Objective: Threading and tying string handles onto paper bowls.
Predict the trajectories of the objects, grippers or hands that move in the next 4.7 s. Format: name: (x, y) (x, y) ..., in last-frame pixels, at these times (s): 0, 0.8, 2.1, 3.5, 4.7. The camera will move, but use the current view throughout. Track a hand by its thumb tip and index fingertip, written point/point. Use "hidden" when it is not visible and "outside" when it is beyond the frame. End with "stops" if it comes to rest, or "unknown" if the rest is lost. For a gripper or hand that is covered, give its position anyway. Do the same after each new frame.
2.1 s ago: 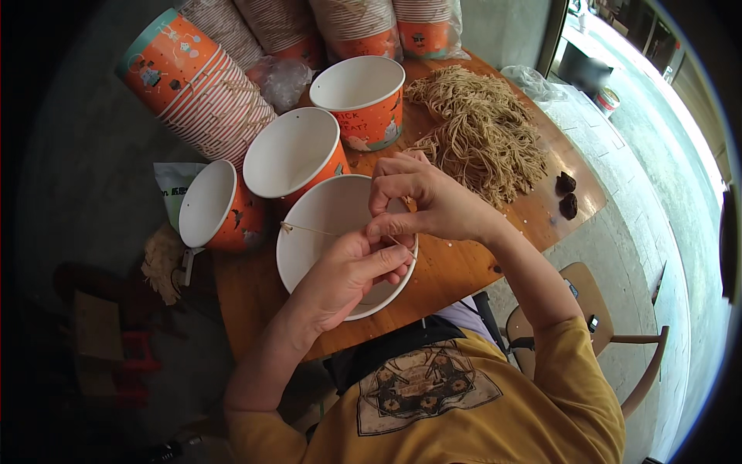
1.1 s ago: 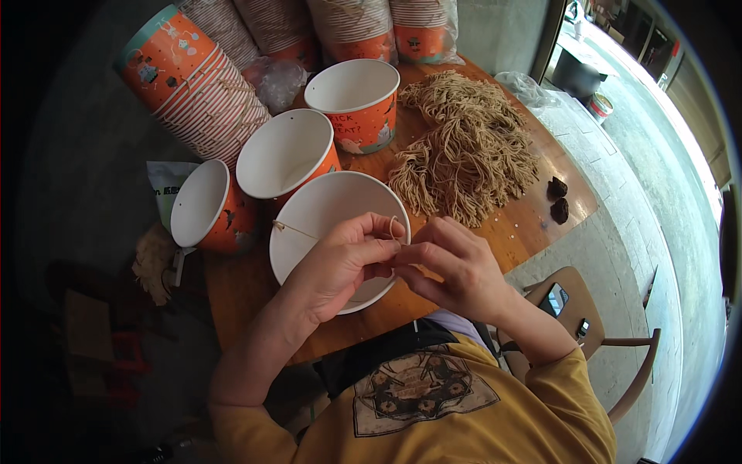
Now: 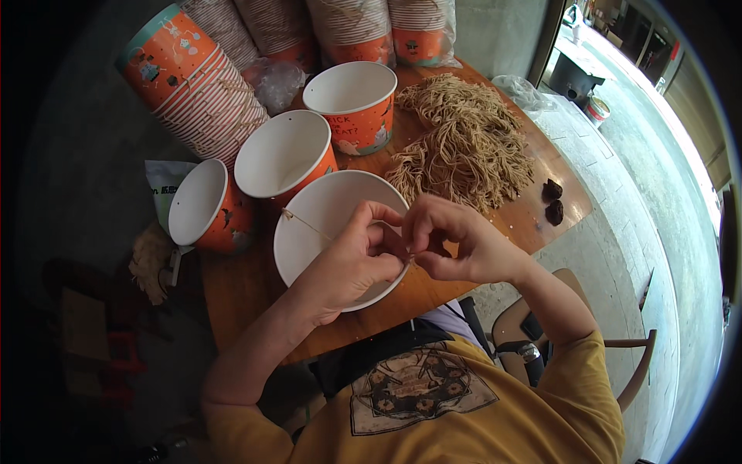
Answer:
piece of tan twine: (321, 233) (326, 231) (324, 231) (329, 235) (341, 236)
left hand: (402, 262)/(399, 223) (387, 263)/(396, 233) (390, 257)/(383, 244) (404, 252)/(396, 242) (417, 261)/(410, 251)
right hand: (423, 262)/(425, 254) (408, 267)/(415, 256) (407, 267)/(412, 256) (417, 266)/(420, 254) (428, 245)/(424, 246)

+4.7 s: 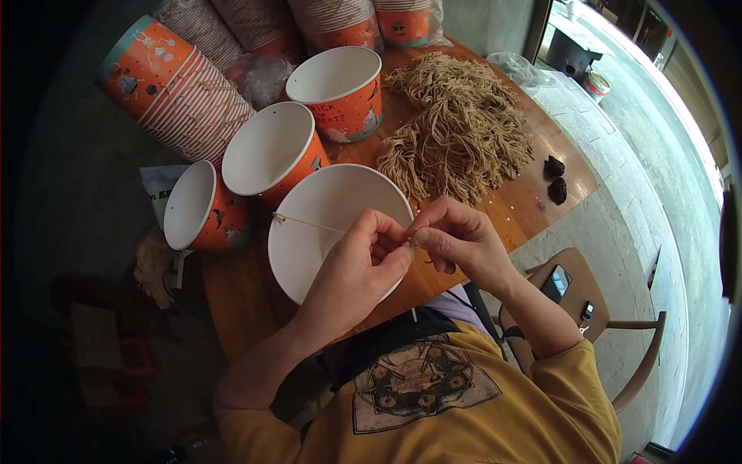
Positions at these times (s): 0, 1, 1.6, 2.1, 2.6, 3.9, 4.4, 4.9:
orange paper bowl: (337, 232) (326, 228) (323, 240) (361, 328) (238, 264) (156, 204) hidden (123, 60)
piece of tan twine: (328, 229) (321, 222) (347, 205) (308, 226) hidden hidden hidden hidden
left hand: (410, 250)/(403, 239) (390, 255)/(376, 244) (346, 290)/(336, 264) (320, 269)/(323, 258) (188, 164)/(220, 154) (124, 115)/(149, 94) unknown
right hand: (420, 232)/(416, 233) (413, 258)/(411, 241) (377, 231)/(362, 220) (291, 183)/(272, 186) (325, 219)/(290, 110) (326, 225)/(286, 81) outside (178, 31)/(190, 32)

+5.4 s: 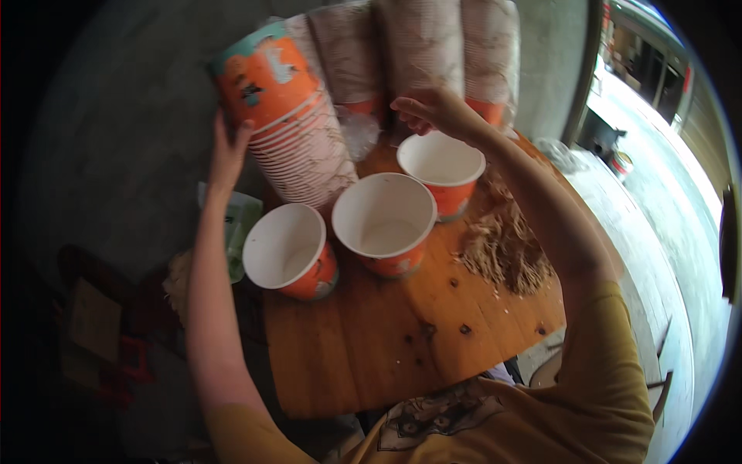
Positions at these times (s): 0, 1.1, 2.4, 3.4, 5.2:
orange paper bowl: (385, 224) (385, 224) (385, 224) (470, 246) (495, 256)
piece of tan twine: hidden hidden (456, 287) (466, 272) (463, 276)
left hand: (251, 121)/(224, 101) (432, 308)/(436, 291) (430, 323)/(429, 325) (439, 282)/(445, 261) (454, 291)/(460, 266)
right hand: (400, 102)/(398, 111) (517, 228)/(515, 222) (461, 314)/(454, 306) (466, 282)/(472, 279) (467, 275)/(473, 265)

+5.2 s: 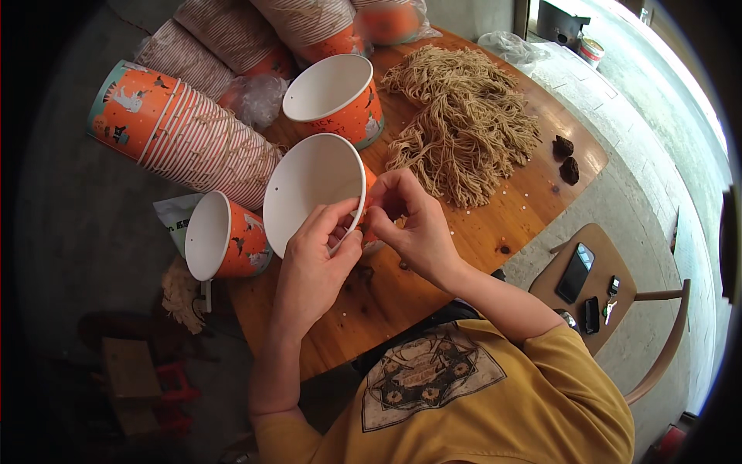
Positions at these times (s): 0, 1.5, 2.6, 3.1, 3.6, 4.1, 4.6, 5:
piece of tan twine: (368, 212) (374, 196) (351, 225) (371, 171) (374, 180) (375, 176) (376, 183) (375, 188)
left hand: (357, 234)/(359, 202) (338, 170)/(345, 180) (356, 181)/(361, 178) (370, 182)/(385, 187) (363, 168)/(376, 173) (363, 175)/(373, 169) (368, 187)/(366, 177) (374, 200)/(370, 183)
right hand: (373, 209)/(377, 195) (391, 189)/(389, 177) (356, 245)/(347, 233) (354, 157)/(349, 155) (387, 181)/(387, 166) (377, 202)/(391, 196) (389, 182)/(389, 174) (388, 189)/(385, 179)

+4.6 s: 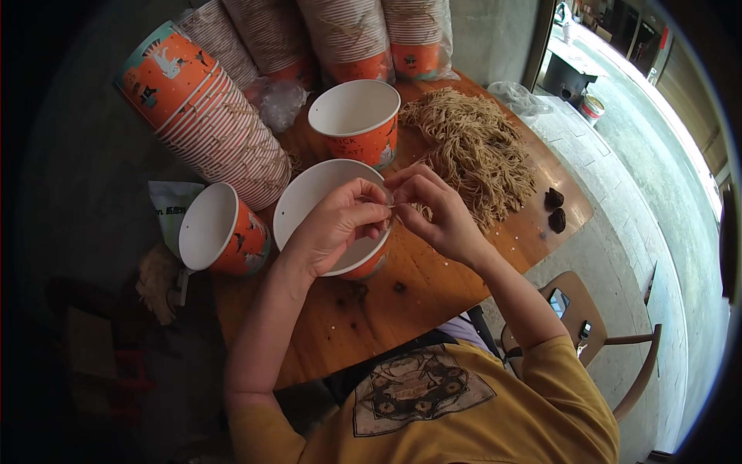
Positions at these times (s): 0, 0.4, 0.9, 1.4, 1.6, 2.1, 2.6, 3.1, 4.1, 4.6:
left hand: (383, 208)/(383, 200) (386, 222)/(384, 206) (382, 217)/(377, 186) (378, 220)/(376, 205) (381, 215)/(375, 208) (379, 215)/(375, 211) (378, 215)/(378, 212) (376, 214)/(377, 212) (385, 205)/(382, 184) (386, 201)/(380, 184)
right hand: (403, 208)/(403, 200) (400, 214)/(398, 204) (393, 216)/(397, 205) (395, 215)/(399, 206) (395, 214)/(400, 206) (394, 216)/(400, 207) (391, 215)/(397, 206) (388, 215)/(397, 208) (401, 209)/(408, 203) (402, 213)/(407, 200)

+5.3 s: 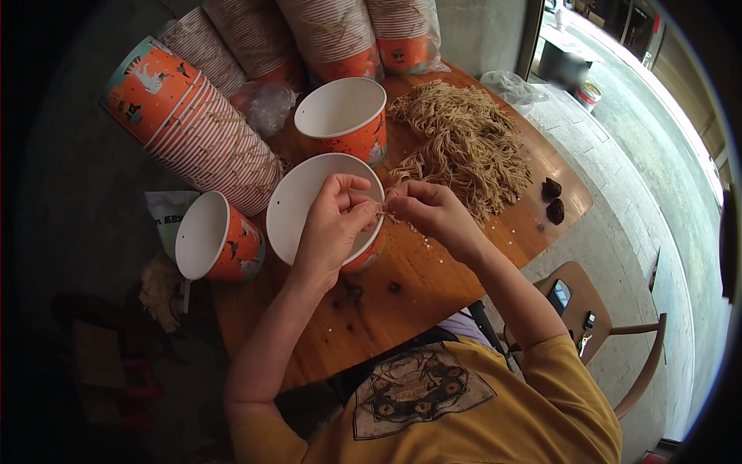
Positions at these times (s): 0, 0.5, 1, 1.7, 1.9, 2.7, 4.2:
left hand: (373, 204)/(367, 186) (376, 205)/(368, 186) (377, 204)/(367, 187) (380, 208)/(372, 189) (381, 208)/(373, 189) (378, 215)/(377, 200) (372, 205)/(367, 204)

